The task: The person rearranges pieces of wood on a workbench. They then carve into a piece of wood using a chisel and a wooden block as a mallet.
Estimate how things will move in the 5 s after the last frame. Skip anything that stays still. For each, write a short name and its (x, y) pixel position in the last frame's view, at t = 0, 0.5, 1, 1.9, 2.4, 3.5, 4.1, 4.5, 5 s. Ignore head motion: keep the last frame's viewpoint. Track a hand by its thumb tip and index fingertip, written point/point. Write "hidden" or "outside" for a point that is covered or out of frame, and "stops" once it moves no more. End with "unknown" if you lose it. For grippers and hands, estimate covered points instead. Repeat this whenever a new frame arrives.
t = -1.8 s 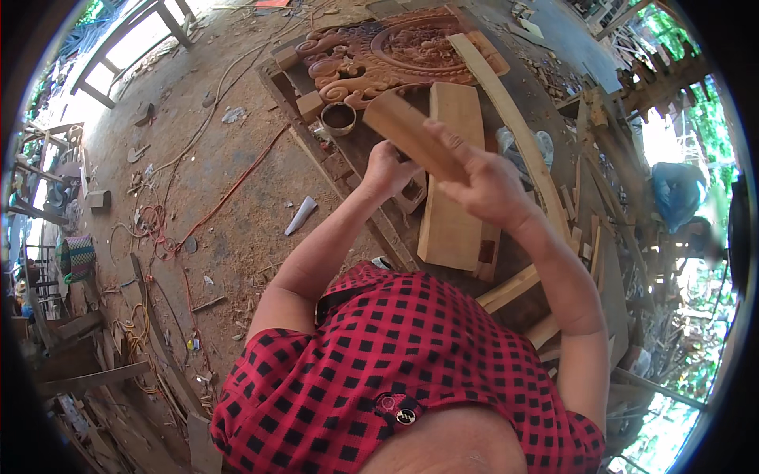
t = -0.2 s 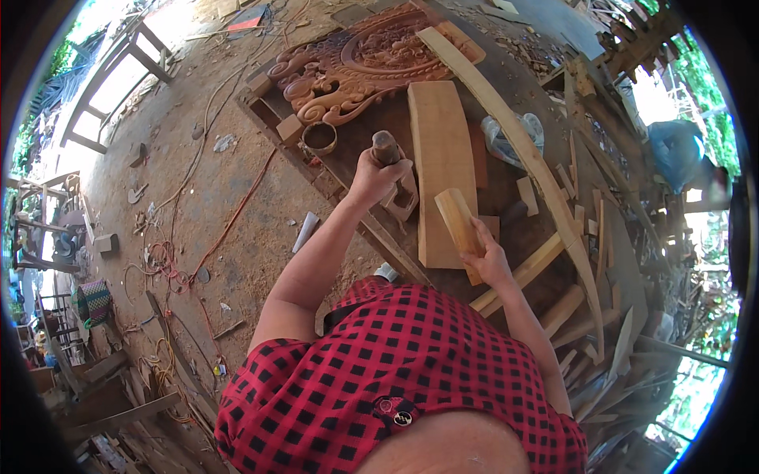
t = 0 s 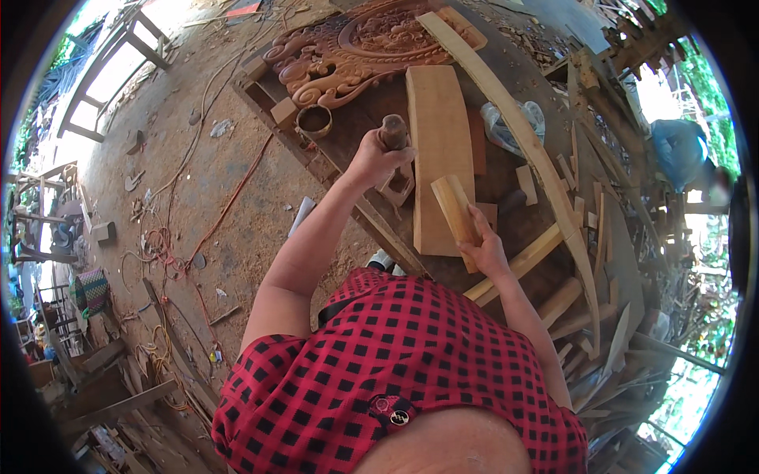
chisel with wooden handle: (394, 142) (414, 162) (413, 160) (431, 169) (443, 186) (439, 199) (439, 187) (436, 179) (349, 157)
wooden block mallet: (458, 219) (456, 214) (456, 214) (506, 181) (499, 203) (494, 220) (493, 204) (516, 201) (518, 206)
small angled wood piece with square mortise: (398, 186) (404, 198) (408, 200) (402, 193) (399, 188) (396, 187) stops
left hand: (414, 154)/(407, 149) (429, 175)/(428, 165) (430, 173)/(431, 155) (444, 181)/(439, 169) (455, 197)/(451, 185) (456, 209)/(457, 197) (462, 194)/(460, 185) (454, 185)/(450, 173) (363, 148)/(352, 142)
right hand: (459, 244)/(473, 205) (461, 245)/(469, 203) (462, 245)/(469, 201) (501, 223)/(527, 177) (495, 235)/(517, 192) (494, 250)/(525, 211) (488, 240)/(506, 202) (502, 231)/(520, 201) (506, 232)/(518, 205)

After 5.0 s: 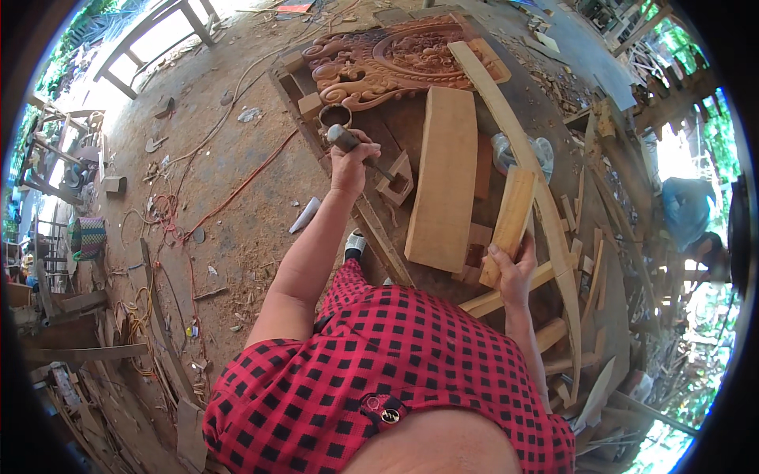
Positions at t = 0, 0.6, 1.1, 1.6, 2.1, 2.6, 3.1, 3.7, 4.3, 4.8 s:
chisel with wooden handle: (358, 152) (371, 145) (382, 154) (388, 149) (392, 151) (352, 156) (349, 154) (376, 141) (409, 157) (439, 183)
wooden block mallet: (510, 225) (366, 96) (372, 128) (379, 100) (402, 113) (443, 175) (440, 204) (454, 213) (497, 212) (512, 192)
small angled wood piece with square mortise: (396, 181) (397, 187) (397, 187) (397, 187) (397, 187) (399, 179) (399, 179) (399, 182) (409, 193) (398, 176)
left hand: (372, 146)/(363, 138) (392, 147)/(389, 141) (407, 150)/(401, 148) (406, 149)/(408, 142) (413, 155)/(407, 150) (361, 146)/(355, 143) (352, 140)/(345, 139) (398, 141)/(391, 141) (427, 164)/(420, 159) (449, 192)/(444, 180)
right hand: (494, 247)/(511, 225) (403, 140)/(399, 78) (402, 141)/(392, 94) (405, 143)/(412, 86) (427, 161)/(433, 104) (450, 208)/(464, 177) (449, 232)/(459, 198) (451, 236)/(466, 205) (490, 246)/(505, 208) (487, 244)/(510, 203)

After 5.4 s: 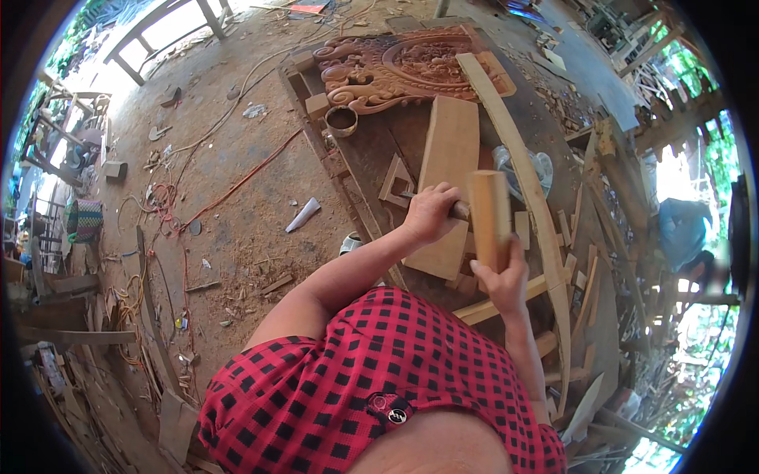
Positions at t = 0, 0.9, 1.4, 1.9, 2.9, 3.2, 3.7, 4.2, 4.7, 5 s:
chisel with wooden handle: (440, 206) (439, 207) (437, 202) (363, 153) (375, 151) (375, 150) (391, 157) (383, 141) (426, 202) (430, 222)
wooden block mallet: (491, 223) (490, 234) (524, 247) (502, 241) (435, 126) (389, 73) (410, 146) (449, 211) (457, 222) (471, 229)
left hand: (455, 216)/(456, 202) (452, 218)/(453, 206) (448, 214)/(451, 201) (385, 159)/(380, 152) (395, 155)/(391, 150) (393, 155)/(388, 151) (412, 165)/(410, 153) (399, 156)/(396, 150) (434, 212)/(434, 201) (435, 235)/(442, 227)
right hand: (477, 262)/(501, 233) (476, 265)/(500, 244) (488, 264)/(512, 250) (480, 269)/(499, 248) (420, 184)/(443, 142) (395, 152)/(408, 111) (435, 186)/(441, 147) (445, 241)/(461, 217) (447, 250)/(461, 232) (462, 254)/(474, 239)

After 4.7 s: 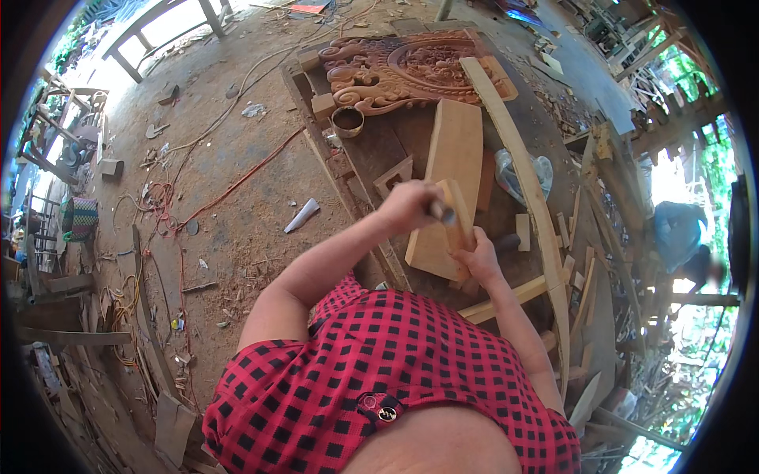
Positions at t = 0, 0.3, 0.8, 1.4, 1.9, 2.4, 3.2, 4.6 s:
chisel with wooden handle: (429, 205) (433, 225) (430, 223) (431, 210) (433, 201) (429, 200) (427, 196) (338, 162)
wooden block mallet: (459, 225) (474, 232) (476, 231) (549, 222) (525, 242) (477, 229) (472, 229) (463, 250)
left hand: (437, 215)/(438, 204) (438, 238)/(445, 230) (436, 237)/(444, 226) (439, 222)/(442, 209) (442, 212)/(444, 200) (439, 207)/(442, 194) (440, 208)/(442, 195) (341, 151)/(336, 148)
right hand: (449, 253)/(462, 235) (464, 257)/(476, 242) (466, 257)/(477, 239) (508, 249)/(527, 229) (483, 255)/(508, 243) (463, 257)/(483, 238) (460, 261)/(478, 242) (453, 271)/(463, 260)

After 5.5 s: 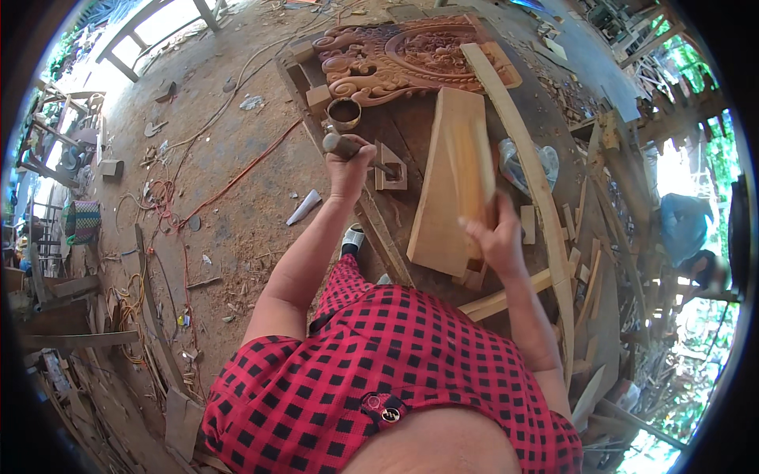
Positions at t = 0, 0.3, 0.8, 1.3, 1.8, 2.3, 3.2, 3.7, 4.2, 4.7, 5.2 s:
chisel with wooden handle: (355, 153) (370, 149) (379, 147) (340, 164) (357, 147) (381, 150) (395, 145) (443, 215) (438, 212) (435, 191) (433, 189)
wooden block mallet: (473, 180) (397, 139) (411, 98) (462, 189) (470, 223) (474, 221) (464, 128) (506, 180) (560, 214) (509, 227) (507, 210)
left hand: (371, 149)/(366, 146) (394, 147)/(390, 148) (399, 146)/(396, 144) (336, 151)/(333, 150) (379, 145)/(375, 144) (401, 152)/(397, 150) (414, 155)/(410, 148) (450, 225)/(453, 215) (444, 222)/(450, 213) (444, 201)/(446, 189) (441, 200)/(443, 187)
right hand: (464, 218)/(480, 196) (417, 187)/(427, 153) (422, 175)/(438, 126) (455, 208)/(465, 194) (461, 241)/(468, 230) (466, 243)/(477, 228) (446, 185)/(465, 156) (497, 207)/(503, 189) (525, 246)/(544, 225) (496, 253)/(510, 238) (479, 247)/(502, 228)

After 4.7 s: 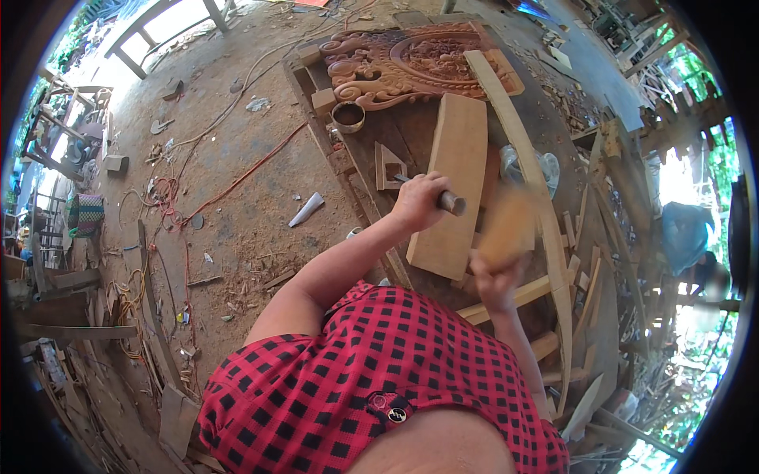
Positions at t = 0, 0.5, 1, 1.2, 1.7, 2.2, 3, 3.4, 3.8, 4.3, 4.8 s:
chisel with wooden handle: (435, 196) (433, 193) (434, 192) (433, 192) (387, 158) (356, 147) (364, 128) (387, 129) (391, 132) stops
wooden block mallet: (506, 231) (505, 214) (493, 219) (530, 227) (477, 230) (453, 235) (458, 236) (432, 66) (366, 73) (378, 61) (374, 84)
left hand: (443, 205)/(446, 193) (441, 204)/(442, 191) (444, 203)/(444, 189) (443, 202)/(444, 190) (406, 168)/(402, 163) (366, 140)/(361, 135) (379, 134)/(378, 129) (402, 142)/(397, 138) stops
right hand: (493, 257)/(508, 242) (477, 251)/(500, 232) (471, 242)/(494, 229) (477, 254)/(501, 234) (465, 251)/(477, 239) (443, 256)/(463, 250) (447, 256)/(467, 251) (407, 118)/(441, 90) (382, 115)/(404, 83) (390, 107)/(410, 75) (390, 123)/(413, 99)

